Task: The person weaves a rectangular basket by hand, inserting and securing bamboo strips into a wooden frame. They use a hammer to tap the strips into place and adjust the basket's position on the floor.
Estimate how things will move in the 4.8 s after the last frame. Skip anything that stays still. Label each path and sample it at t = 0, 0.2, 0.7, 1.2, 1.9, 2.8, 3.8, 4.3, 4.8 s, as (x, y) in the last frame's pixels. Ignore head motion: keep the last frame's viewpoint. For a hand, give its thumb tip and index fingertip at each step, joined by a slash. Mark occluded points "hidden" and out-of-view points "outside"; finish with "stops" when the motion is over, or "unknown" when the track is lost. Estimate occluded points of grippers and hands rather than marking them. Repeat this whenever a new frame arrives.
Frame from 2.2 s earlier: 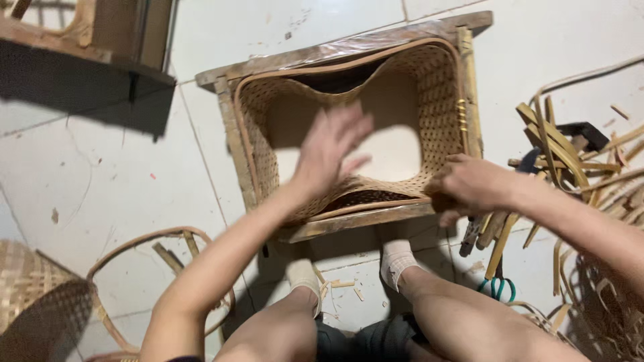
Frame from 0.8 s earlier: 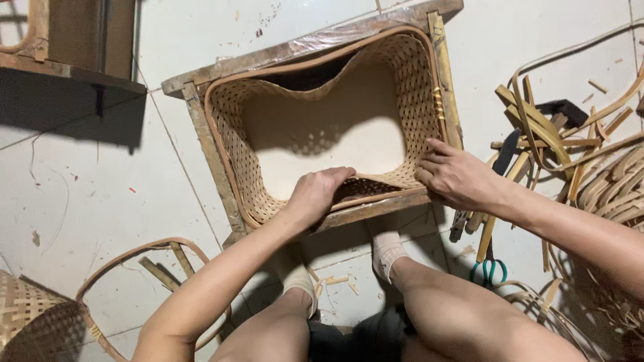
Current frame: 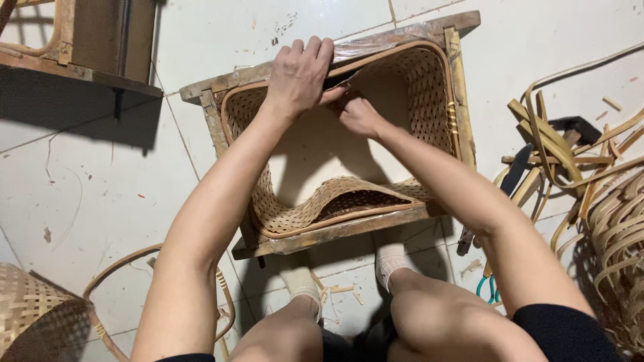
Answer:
left hand: (344, 91)/(316, 48) (340, 87)/(318, 48) (339, 84)/(322, 50) (371, 241)/(357, 179) (367, 239)/(365, 205) (360, 240)/(361, 210) (411, 194)/(411, 185) (398, 189)/(400, 180) (397, 189)/(399, 179)
right hand: (332, 108)/(324, 104) (337, 103)/(332, 106) (307, 100)/(313, 105) (335, 196)/(322, 184) (351, 213)/(332, 203) (316, 122)/(316, 131) (470, 151)/(426, 147) (446, 169)/(415, 156) (441, 171)/(409, 159)

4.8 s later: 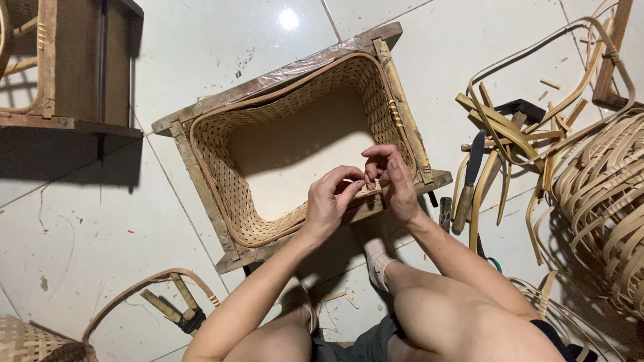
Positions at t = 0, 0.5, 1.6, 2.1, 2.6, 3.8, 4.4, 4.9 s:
left hand: (362, 184)/(362, 175) (363, 185)/(361, 175) (360, 187)/(356, 178) (362, 190)/(358, 182) (349, 179)/(347, 177) (350, 180)/(348, 159) (357, 180)/(353, 160) (341, 173)/(335, 156)
right hand: (394, 160)/(368, 155) (394, 162)/(366, 157) (390, 155)/(364, 153) (389, 154)/(362, 154) (393, 165)/(368, 160) (364, 207)/(359, 198) (364, 207)/(358, 197) (360, 218)/(352, 200)

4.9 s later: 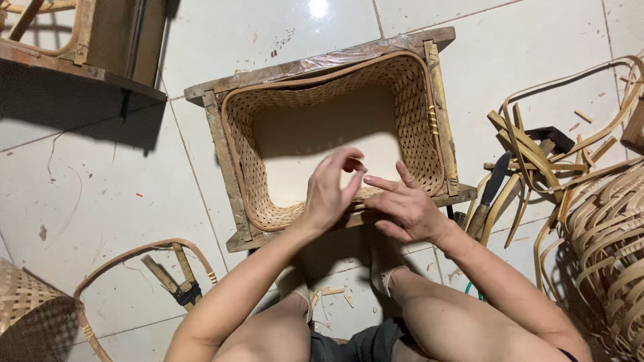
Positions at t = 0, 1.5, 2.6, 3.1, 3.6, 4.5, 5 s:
bent bamboo strip hoop: (569, 77) (569, 77) (576, 68) outside (344, 68) (336, 78) (334, 88)
left hand: (362, 174)/(359, 156) (364, 187)/(368, 163) (324, 172)/(327, 158) (366, 187)/(377, 171) (367, 195)/(373, 188) (355, 196)/(359, 192) (347, 152)/(346, 143)
right hand: (375, 222)/(368, 202) (368, 219)/(361, 199) (566, 109)/(570, 109) (541, 87)/(521, 79) (392, 65)/(397, 57) (415, 55)/(416, 54) (420, 70)/(410, 65)

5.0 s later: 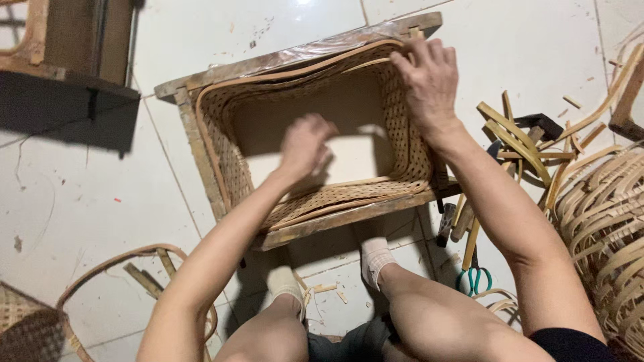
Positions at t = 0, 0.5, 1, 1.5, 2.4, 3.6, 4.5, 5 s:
left hand: (334, 146)/(333, 137) (278, 109)/(285, 101) (291, 98)/(289, 105) (287, 106)/(290, 108) (271, 207)/(266, 193) (310, 91)/(302, 60) (279, 114)/(272, 80) (328, 163)/(333, 144)
right hand: (406, 58)/(396, 53) (418, 121)/(389, 92) (409, 118)/(398, 95) (391, 146)/(387, 115) (333, 180)/(339, 176) (321, 131)/(326, 137) (627, 275)/outside outside

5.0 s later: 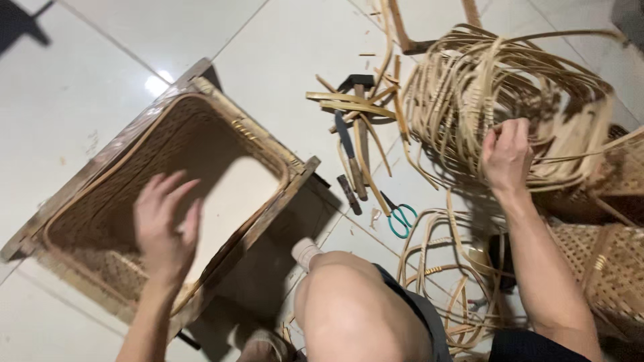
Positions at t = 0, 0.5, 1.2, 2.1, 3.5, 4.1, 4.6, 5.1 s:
long curved bamboo strip: (553, 36) (490, 98) (266, 91) (131, 88) (235, 94) (231, 90) (112, 119) (87, 136)
left hand: (200, 201)/(192, 184) (261, 193)/(253, 169) (73, 214)/(80, 193) (196, 273)/(186, 266) (218, 284)/(193, 274) (223, 284)/(194, 274) (217, 290)/(191, 284) (219, 292)/(192, 286)
right hand: (493, 133)/(502, 136) (378, 147)/(381, 148) (244, 213)/(208, 216) (252, 229)/(213, 243) (220, 245)/(216, 245) (221, 242)/(216, 244) (206, 89)/(202, 66) (206, 69)/(210, 67)

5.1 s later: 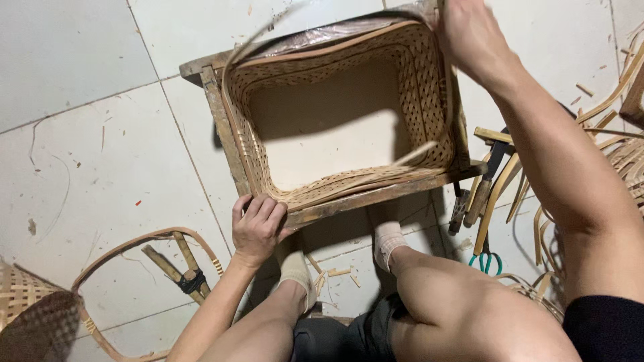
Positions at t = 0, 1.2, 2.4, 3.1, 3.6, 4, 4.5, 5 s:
long curved bamboo strip: (292, 12) (301, 15) (319, 14) (253, 27) (317, 17) (320, 18) (331, 58) (332, 59)
left hand: (297, 227)/(280, 206) (297, 223)/(275, 203) (300, 223)/(276, 204) (299, 223)/(277, 207) (299, 226)/(277, 207) (300, 224)/(278, 203) (318, 102)/(307, 54) (318, 76)/(327, 55)
right hand: (439, 12)/(440, 11) (445, 163)/(427, 148) (350, 184)/(348, 180) (447, 36)/(434, 29) (431, 42)/(444, 52) (318, 23)/(305, 15) (316, 63)/(315, 54) (436, 102)/(454, 83)

